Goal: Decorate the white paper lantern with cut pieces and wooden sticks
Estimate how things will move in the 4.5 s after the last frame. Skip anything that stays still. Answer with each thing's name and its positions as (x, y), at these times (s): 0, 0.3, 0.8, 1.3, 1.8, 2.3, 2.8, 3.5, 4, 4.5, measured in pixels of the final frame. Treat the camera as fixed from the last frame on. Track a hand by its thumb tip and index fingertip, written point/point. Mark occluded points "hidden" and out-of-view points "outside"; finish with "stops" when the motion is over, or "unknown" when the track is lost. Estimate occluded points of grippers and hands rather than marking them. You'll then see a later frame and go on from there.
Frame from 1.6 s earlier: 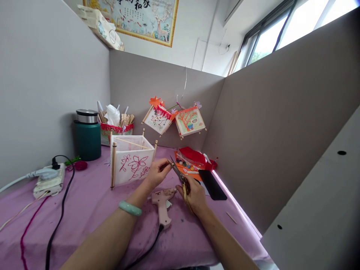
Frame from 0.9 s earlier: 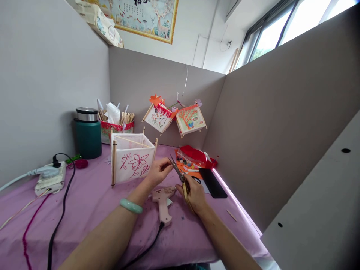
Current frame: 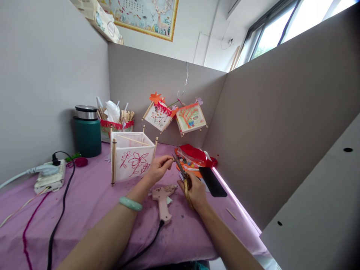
left hand: (173, 161)/(174, 163) (172, 162)/(172, 167) (175, 165)/(175, 167) (173, 168)/(176, 169) (176, 167)/(177, 170) (174, 167)/(173, 172) (174, 167)/(174, 172) (174, 163)/(174, 166) (174, 164)/(173, 168) (174, 165)/(171, 170)

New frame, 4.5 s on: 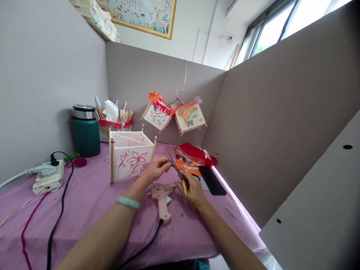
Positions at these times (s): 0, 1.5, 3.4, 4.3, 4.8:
gold-handled scissors: (181, 175) (185, 176) (180, 184) stops
white paper lantern with pink flowers: (133, 156) (133, 156) (150, 153) (156, 151) (156, 151)
thin wooden stick: (167, 163) (167, 161) (144, 174) stops
right hand: (177, 183)/(179, 178) (186, 181)/(190, 170) (165, 161)/(166, 163) (172, 166)/(171, 167) (175, 161)/(173, 163)

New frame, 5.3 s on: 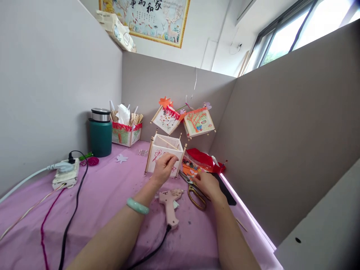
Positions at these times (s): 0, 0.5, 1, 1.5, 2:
gold-handled scissors: (193, 190) (195, 191) (195, 190) (195, 187) (201, 175)
thin wooden stick: (173, 159) (140, 178) hidden hidden hidden
left hand: (176, 157)/(178, 161) (159, 149)/(153, 146) (152, 149)/(153, 148) (147, 149)/(148, 152) (149, 146)/(152, 148)
right hand: (194, 177)/(196, 181) (195, 195)/(196, 186) (194, 191)/(194, 186) (192, 188)/(192, 182) (192, 172)/(195, 169)

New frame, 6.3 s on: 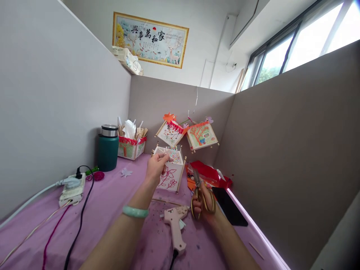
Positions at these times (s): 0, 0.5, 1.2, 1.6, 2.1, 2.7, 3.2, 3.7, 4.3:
gold-handled scissors: (200, 192) (191, 190) stops
rhinestone sticker sheet: (172, 154) (170, 152) (187, 158) stops
left hand: (171, 155)/(167, 158) (169, 151)/(167, 154) (184, 160)/(181, 162) (184, 160)/(181, 163) (183, 160)/(180, 163) (180, 158)/(177, 162) (182, 161)/(180, 165) stops
right hand: (202, 181)/(197, 194) (188, 200)/(188, 189) (193, 195)/(188, 186) (190, 196)/(188, 187) (190, 196)/(188, 187) (189, 197)/(186, 188) (189, 196)/(186, 188) (187, 196)/(186, 188) (185, 197)/(186, 189)

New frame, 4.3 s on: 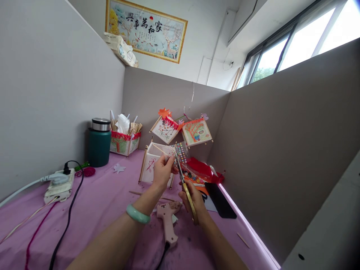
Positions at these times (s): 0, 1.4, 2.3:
rhinestone sticker sheet: (179, 153) (183, 159) (180, 186)
right hand: (178, 192)/(180, 184) (178, 191)/(179, 184) (184, 185)/(186, 180)

